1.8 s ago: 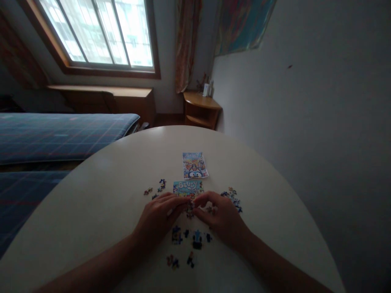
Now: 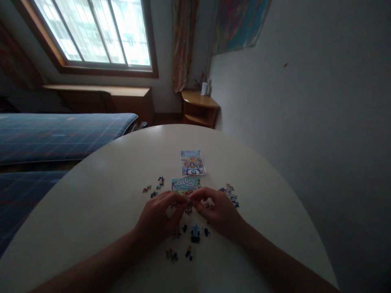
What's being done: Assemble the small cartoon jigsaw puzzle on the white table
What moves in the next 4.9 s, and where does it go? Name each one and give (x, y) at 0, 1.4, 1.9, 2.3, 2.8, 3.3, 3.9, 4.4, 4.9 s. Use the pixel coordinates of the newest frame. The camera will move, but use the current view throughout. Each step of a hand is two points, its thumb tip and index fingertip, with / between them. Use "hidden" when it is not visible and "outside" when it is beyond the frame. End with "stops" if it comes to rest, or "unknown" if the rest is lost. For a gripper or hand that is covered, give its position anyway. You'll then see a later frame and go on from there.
small multicolored jigsaw piece: (188, 199) (187, 200) (188, 200) (187, 199) (189, 200) (189, 200) (190, 201) (190, 203) (191, 207)
right hand: (192, 202)/(189, 201) (192, 204)/(189, 198) (192, 204)/(190, 199) (193, 205)/(190, 200) (193, 205)/(191, 201) (194, 205)/(191, 201) (194, 208)/(192, 201) (192, 210)/(189, 199) (190, 214)/(196, 205)

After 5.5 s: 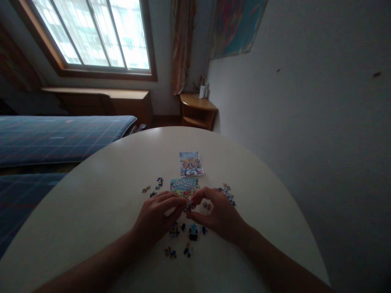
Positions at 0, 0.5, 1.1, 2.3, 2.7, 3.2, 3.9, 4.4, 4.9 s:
small multicolored jigsaw piece: (189, 208) (199, 213) (207, 218) stops
dark blue jigsaw piece: hidden hidden (219, 191) (219, 191) (219, 191) (219, 191) (219, 191) (217, 191) (211, 195)
left hand: (184, 205)/(188, 205) (189, 223)/(195, 213) (186, 253)/(198, 241) (186, 256)/(198, 245) (185, 254)/(199, 243) (189, 276)/(212, 247) (187, 262)/(198, 254) (186, 258)/(198, 250) (185, 246)/(196, 242)
right hand: (189, 215)/(192, 202) (198, 224)/(196, 211) (212, 241)/(209, 227) (210, 236)/(205, 232) (213, 223)/(210, 221) (224, 209)/(220, 211) (232, 205)/(228, 202) (218, 192)/(216, 190) (213, 196)/(213, 195)

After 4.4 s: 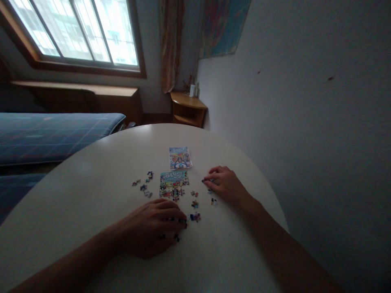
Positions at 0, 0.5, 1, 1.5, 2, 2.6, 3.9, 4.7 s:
dark blue jigsaw piece: (205, 181) (199, 184) (186, 191) (179, 195) stops
left hand: (175, 239)/(186, 231) (174, 229)/(185, 225) (174, 201)/(178, 196) (176, 197)/(178, 197) (174, 194)/(175, 196) stops
right hand: (206, 182)/(204, 180) (201, 186)/(201, 185) (187, 194)/(186, 192) (182, 198)/(183, 197) (180, 204)/(177, 193) stops

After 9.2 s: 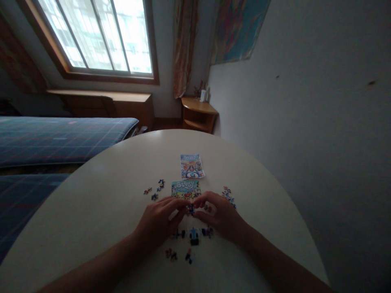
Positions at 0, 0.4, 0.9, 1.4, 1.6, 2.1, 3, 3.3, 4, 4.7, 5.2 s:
dark blue jigsaw piece: (191, 209) (191, 211) (190, 210) (191, 212) (191, 212) (191, 213) (216, 206) (214, 217) (215, 216) (213, 212) (208, 198)
left hand: (185, 208)/(190, 205) (185, 206)/(187, 208) (184, 206)/(186, 208) (186, 207)/(187, 210) (185, 207)/(187, 210) (186, 207)/(187, 209) (193, 246)/(206, 235) (193, 257)/(206, 245) (190, 261)/(206, 244) (193, 259)/(208, 231) (196, 267)/(209, 222)
right hand: (193, 214)/(193, 206) (193, 217)/(192, 208) (193, 216)/(191, 208) (194, 217)/(193, 210) (194, 217)/(193, 209) (194, 217)/(193, 210) (218, 211)/(216, 205) (217, 222)/(214, 214) (218, 219)/(214, 213) (216, 216)/(213, 210) (212, 201)/(208, 195)

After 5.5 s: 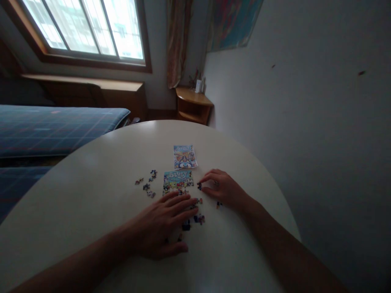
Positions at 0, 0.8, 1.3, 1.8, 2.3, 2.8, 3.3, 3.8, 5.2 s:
dark blue jigsaw piece: (199, 186) (196, 187) (195, 189) (196, 191) (206, 194) (206, 195) (205, 195) (205, 195) hidden
left hand: (187, 252)/(202, 212) (186, 246)/(199, 215) (187, 244)/(199, 216) (184, 236)/(196, 213) (170, 225)/(179, 215) (164, 224)/(166, 223) (171, 249)/(184, 238) (172, 245)/(174, 245) (148, 197)/(148, 193)
right hand: (203, 189)/(200, 184) (199, 189)/(196, 184) (198, 191)/(195, 187) (197, 193)/(195, 189) (209, 197)/(206, 192) (207, 194)/(206, 194) (199, 230)/(195, 231) (193, 233)/(185, 227) (198, 217)/(193, 213)

